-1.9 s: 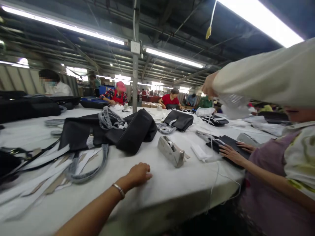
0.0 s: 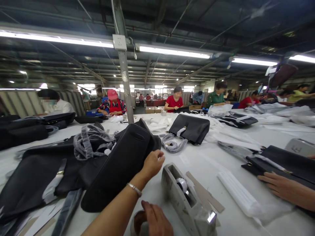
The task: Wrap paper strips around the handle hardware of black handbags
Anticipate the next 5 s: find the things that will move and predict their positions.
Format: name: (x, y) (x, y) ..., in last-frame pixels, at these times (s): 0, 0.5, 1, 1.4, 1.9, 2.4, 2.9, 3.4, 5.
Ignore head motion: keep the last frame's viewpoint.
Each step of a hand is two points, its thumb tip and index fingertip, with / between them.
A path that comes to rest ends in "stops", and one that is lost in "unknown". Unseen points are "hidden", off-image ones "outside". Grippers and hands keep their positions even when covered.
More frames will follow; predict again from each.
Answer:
roll of clear tape: (140, 224) (142, 221) (143, 218) (144, 215) (134, 223) outside (230, 203) (198, 182) (180, 164)
grey tape dispenser: (187, 200) (187, 200) (187, 200) (187, 200) (187, 200) (187, 200) (187, 200) (187, 200) (181, 219)
left hand: (165, 157)/(164, 156) (164, 149)/(164, 148) (157, 155)/(157, 154) (154, 168)/(157, 165) (120, 227)/(124, 227) (121, 225)/(126, 223) (123, 226)/(126, 223) (125, 226)/(125, 219) (123, 227)/(126, 227)

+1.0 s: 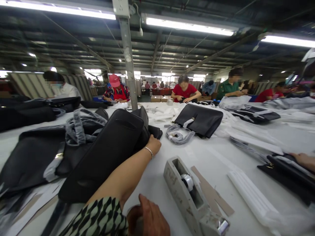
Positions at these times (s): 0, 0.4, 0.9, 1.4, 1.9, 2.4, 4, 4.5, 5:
black handbag: (104, 156) (104, 156) (104, 156) (104, 156) (104, 156) (104, 156) (104, 156) (104, 156) (112, 153)
roll of clear tape: (141, 214) (142, 212) (131, 219) hidden (252, 216) (207, 181) (187, 158) hidden hidden
grey tape dispenser: (192, 197) (192, 197) (192, 197) (192, 197) (192, 197) (192, 197) outside outside hidden
left hand: (161, 145)/(161, 144) (157, 159)/(160, 156) (118, 217)/(123, 216) (119, 214)/(125, 212) (120, 216)/(125, 211) (123, 215)/(125, 206) (121, 218)/(125, 217) (108, 208)/(115, 200) (92, 171)/(87, 169)

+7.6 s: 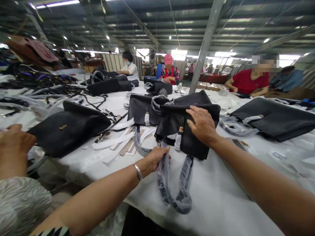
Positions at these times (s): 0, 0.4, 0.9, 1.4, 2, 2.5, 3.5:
black handbag: (187, 129) (188, 130) (189, 134) (187, 132) (186, 138) (185, 136) (184, 129)
left hand: (169, 148)/(168, 153) (165, 145)/(169, 154) (173, 141)/(172, 143) (161, 134)/(161, 135) (178, 235)/(176, 185) (155, 210)/(152, 200) (152, 206)/(145, 190)
right hand: (190, 123)/(187, 116) (178, 212)/(173, 183) (184, 224)/(197, 217) (180, 222)/(195, 222) (186, 223)/(176, 192) (173, 198)/(168, 181) (192, 164)/(178, 152)

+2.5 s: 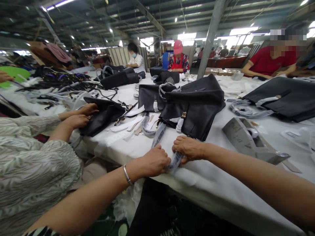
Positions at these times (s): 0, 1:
left hand: (166, 171)/(164, 165) (164, 168)/(158, 158)
right hand: (181, 165)/(176, 153) (198, 140)/(185, 131)

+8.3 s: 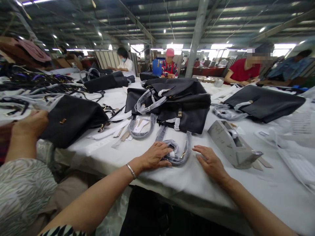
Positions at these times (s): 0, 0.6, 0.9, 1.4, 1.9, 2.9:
coiled plastic-wrapped strap: (171, 149) (174, 153) (171, 156) (173, 156) (173, 156) (170, 156)
left hand: (172, 166)/(174, 151) (173, 167)/(173, 158) (172, 167)/(173, 156) (169, 169)/(172, 155) (170, 169)/(171, 155) (170, 166)/(171, 157)
right hand: (197, 154)/(192, 148) (194, 158)/(184, 154) (174, 166)/(171, 153) (179, 158)/(171, 158) (178, 157)/(173, 158) (171, 168)/(168, 156)

